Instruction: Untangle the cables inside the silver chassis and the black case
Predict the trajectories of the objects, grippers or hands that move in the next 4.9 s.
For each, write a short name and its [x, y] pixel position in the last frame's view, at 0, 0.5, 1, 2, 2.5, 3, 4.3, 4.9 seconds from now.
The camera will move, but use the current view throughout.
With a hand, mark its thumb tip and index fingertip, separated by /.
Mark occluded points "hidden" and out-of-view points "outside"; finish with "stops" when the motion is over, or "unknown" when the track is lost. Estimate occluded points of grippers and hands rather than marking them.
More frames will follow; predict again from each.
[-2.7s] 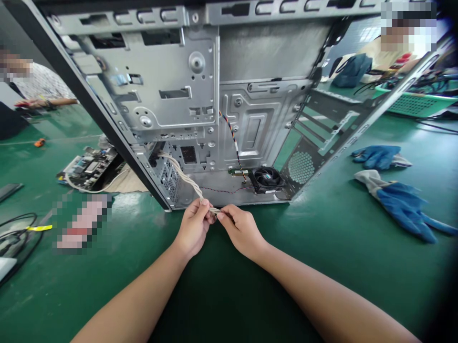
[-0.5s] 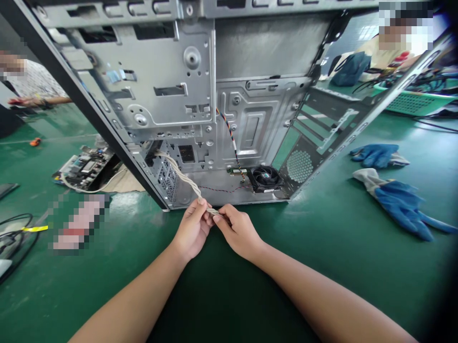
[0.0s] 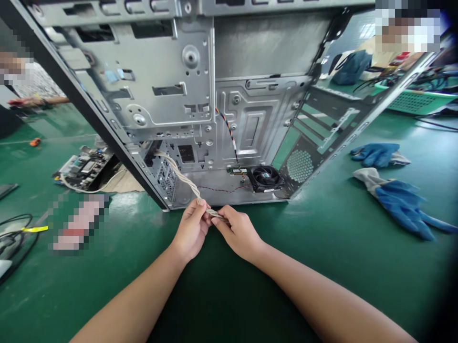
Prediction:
right hand: [216, 220]/[218, 223] [215, 225]/[215, 214] [219, 217]/[217, 217] [219, 212]/[216, 215] [216, 217]/[216, 212] [217, 215]/[218, 219] [218, 214]/[216, 216] [217, 217]/[215, 213]

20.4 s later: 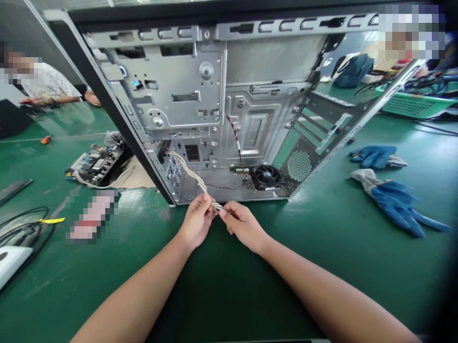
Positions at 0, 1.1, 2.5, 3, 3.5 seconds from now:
silver computer chassis: [235, 111] [235, 111] [253, 117] [267, 115] [284, 109]
beige twisted cable bundle: [200, 181] [206, 172] [198, 169] stops
left hand: [210, 195]/[212, 203] [205, 201]/[198, 194] [177, 182]/[172, 164] [192, 174]/[188, 153] [211, 165]/[205, 143]
right hand: [219, 212]/[224, 219] [237, 202]/[236, 189] [311, 177]/[315, 173] [321, 173]/[323, 169] [325, 161]/[329, 163]

